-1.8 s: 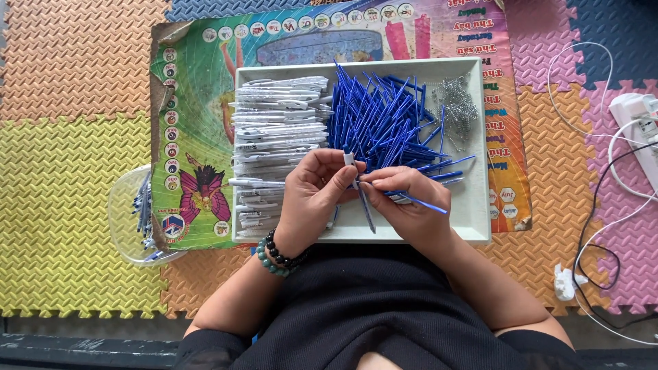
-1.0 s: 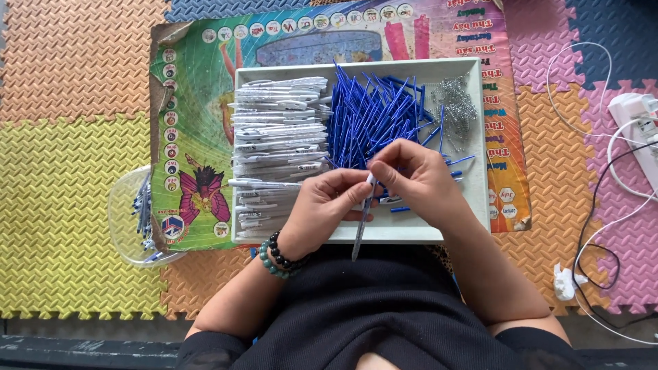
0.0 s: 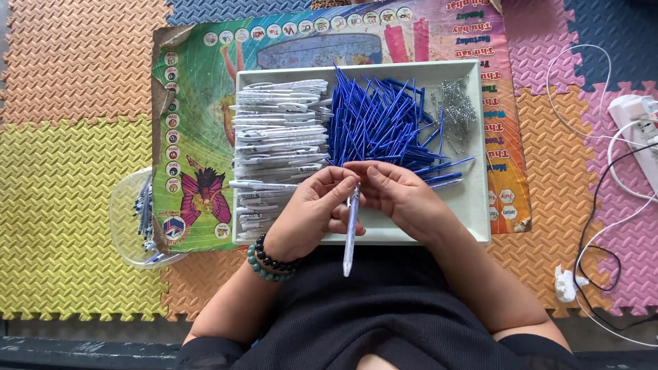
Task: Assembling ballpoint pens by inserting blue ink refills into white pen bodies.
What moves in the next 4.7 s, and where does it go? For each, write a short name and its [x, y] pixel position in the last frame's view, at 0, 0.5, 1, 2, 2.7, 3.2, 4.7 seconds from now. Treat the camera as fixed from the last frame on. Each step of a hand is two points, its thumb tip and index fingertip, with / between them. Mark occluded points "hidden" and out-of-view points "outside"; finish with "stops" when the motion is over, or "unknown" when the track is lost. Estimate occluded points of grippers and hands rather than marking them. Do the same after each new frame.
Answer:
white pen body: [352, 228] [326, 248] [316, 191] hidden hidden hidden hidden
blue ink refill: [353, 218] [373, 176] [431, 139] [520, 102] [526, 111] [506, 123] [412, 190]
white pen body: [413, 194] [413, 194] [413, 194] [413, 194] [419, 189] [385, 184] [362, 192]
left hand: [348, 177]/[355, 178] [346, 196]/[349, 192] [290, 170]/[285, 138] [249, 158]/[244, 158] [381, 199]/[385, 198] [369, 192]/[369, 170] [348, 164]/[358, 143]
right hand: [371, 169]/[350, 165] [393, 152]/[376, 141] [444, 129]/[433, 129] [516, 95]/[513, 98] [526, 106]/[519, 108] [463, 138]/[472, 128] [365, 188]/[374, 184]

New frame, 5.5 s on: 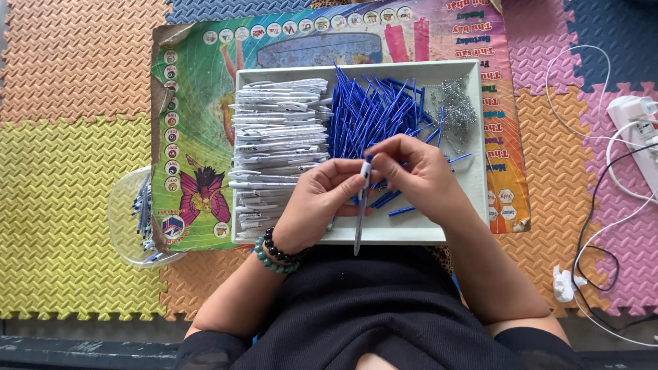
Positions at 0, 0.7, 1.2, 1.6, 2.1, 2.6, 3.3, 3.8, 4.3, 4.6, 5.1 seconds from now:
white pen body: [362, 206] [349, 225] [347, 230] [336, 235] [326, 235] [339, 202] [358, 154] stops
blue ink refill: hidden hidden [355, 210] [371, 179] [389, 173] [512, 97] hidden hidden [530, 128] [532, 134] [460, 160]
left hand: [361, 176]/[367, 161] [350, 177]/[361, 169] [351, 181]/[362, 177] [349, 185]/[362, 182] [346, 188]/[361, 186] [365, 127]/[368, 104] [78, 173]/[74, 168] [199, 240]/[184, 223] [180, 225]/[175, 216] [174, 233]/[163, 231] outside
right hand: [375, 157]/[367, 153] [393, 138]/[391, 121] [378, 165]/[360, 166] [397, 152]/[378, 153] [412, 144]/[399, 146] [520, 82]/[512, 81] [548, 93]/[542, 81] unknown

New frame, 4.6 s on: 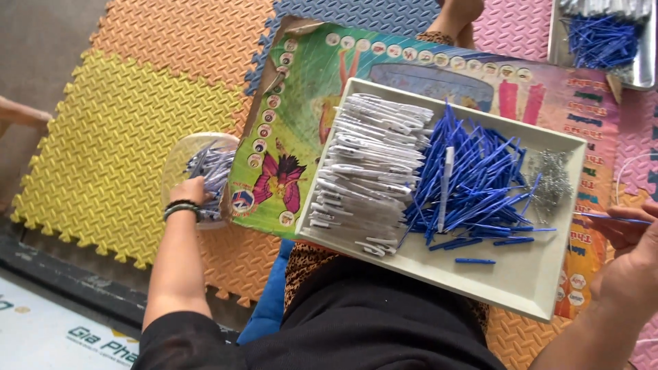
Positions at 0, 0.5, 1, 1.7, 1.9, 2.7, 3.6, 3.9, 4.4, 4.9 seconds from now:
white pen body: [445, 189] [445, 189] [445, 189] [445, 189] [445, 189] [434, 183] [387, 122] [374, 62] stops
blue ink refill: [617, 218] [547, 220] [569, 228] [599, 238] [588, 236] [537, 251] [555, 254] [549, 232] [557, 229] [534, 233]
bunch of white and blue pens: hidden [88, 128] [479, 244] [555, 250] [566, 250] [514, 274] stops
white pen body: hidden hidden hidden hidden hidden [498, 237] [495, 235] [492, 201] [454, 247] [442, 239]
left hand: [209, 196]/[200, 191] [71, 116]/[74, 120] [395, 278]/[419, 254] [472, 234]/[471, 227] [475, 244]/[488, 214] [440, 148]/[419, 152] [373, 115]/[370, 112] [461, 200]/[479, 153] [462, 234]/[475, 213] [452, 229]/[461, 196]
right hand: outside/[647, 204] [540, 232]/[539, 214] [456, 220]/[455, 216] [568, 231]/[573, 226] [557, 236]/[561, 223] [523, 264]/[526, 247] [533, 263]/[528, 246] [518, 232]/[511, 221] [569, 229]/[509, 229] [490, 236]/[482, 231]

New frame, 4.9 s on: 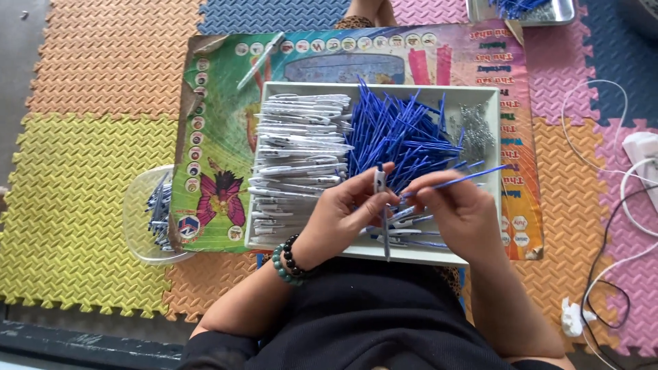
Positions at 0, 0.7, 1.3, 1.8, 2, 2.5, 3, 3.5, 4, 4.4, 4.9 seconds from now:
white pen body: [261, 61] [261, 61] [261, 61] [261, 61] [261, 61] [261, 61] [261, 61] [261, 61] [261, 61] [264, 58] [276, 81]
blue ink refill: [455, 181] [442, 211] [439, 224] [458, 202] [463, 187] [483, 140] hidden hidden hidden hidden hidden
white pen body: [383, 210] [384, 207] [386, 203] [390, 213] [393, 226] [371, 240] [362, 238] [379, 257] hidden hidden hidden
blue ink refill: hidden hidden hidden hidden hidden hidden hidden [399, 175] [471, 130] [510, 110] [504, 111]
left hand: [386, 197]/[390, 165] [388, 213]/[383, 158] [391, 211]/[387, 157] [399, 219]/[397, 182] [401, 231]/[405, 197] [378, 239]/[385, 194] [367, 228]/[369, 177] [382, 237]/[387, 191] [302, 141]/[316, 123] [264, 71]/[270, 65] [256, 81]/[267, 77]
right hand: [419, 195]/[413, 192] [390, 207]/[403, 204] [388, 204]/[400, 209] [419, 181]/[418, 169] [414, 179]/[414, 184] [433, 119]/[436, 133] [393, 152]/[404, 126] [412, 152]/[397, 160] [481, 124]/[475, 121] [500, 112]/[501, 108] [494, 111]/[496, 109]

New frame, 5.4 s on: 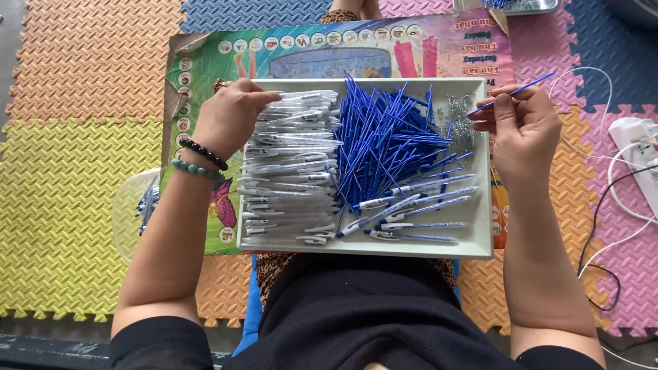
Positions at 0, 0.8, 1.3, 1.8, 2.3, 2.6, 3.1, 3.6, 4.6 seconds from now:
blue ink refill: [511, 94] [386, 186] [405, 179] [429, 170] [422, 198] [424, 202] [417, 220] hidden hidden
white pen body: [378, 215] [373, 211] [366, 167] [372, 199] [371, 200] [372, 201] [371, 199] [370, 211] [359, 229]
left hand: [264, 104]/[278, 100] [260, 103]/[277, 99] [353, 182]/[363, 143] [376, 200]/[374, 162] [378, 203]/[374, 164] [378, 204]/[373, 165] [376, 201]/[369, 165] [378, 209]/[373, 174] [362, 204]/[370, 194]
right hand: [498, 95]/[496, 95] [416, 199]/[410, 190] [398, 194]/[396, 181] [402, 182]/[417, 171] [379, 200]/[392, 195] [376, 199]/[391, 198] [377, 197]/[384, 194] [393, 167]/[395, 139] [392, 170]/[371, 178]

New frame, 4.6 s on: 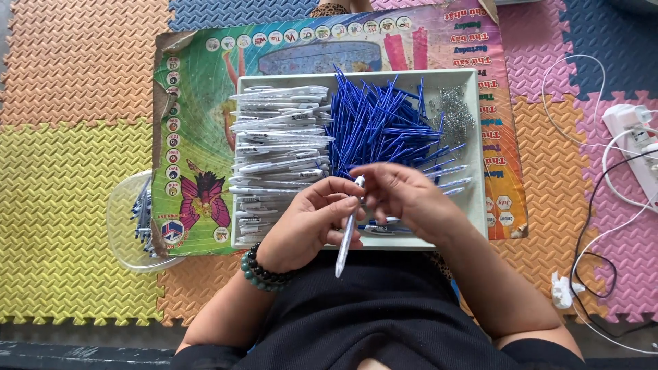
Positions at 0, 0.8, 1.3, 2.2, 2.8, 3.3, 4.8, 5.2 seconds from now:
white pen body: [350, 226] [329, 175] [349, 178] hidden hidden hidden hidden hidden
blue ink refill: [351, 221] [420, 142] [398, 153] [492, 100] [494, 124] [424, 178] [432, 155] [486, 137]
white pen body: hidden [389, 194] [389, 194] [389, 194] [392, 188] [368, 189] [369, 225] [353, 243]
blue pen plunger: hidden hidden hidden hidden hidden [343, 148] [384, 190] [412, 157]
left hand: [351, 200]/[359, 190] [326, 193]/[329, 155] [337, 197]/[347, 170] [333, 167]/[341, 168] [362, 202]/[363, 191] [348, 160]/[360, 147] [374, 192]/[381, 180] [364, 221]/[376, 206]
right hand: [380, 165]/[360, 174] [429, 138]/[418, 139] [387, 164]/[387, 159] [475, 105]/[480, 108] [453, 147]/[461, 131] [379, 188]/[386, 180] [380, 168]/[382, 172] [437, 121]/[423, 130]

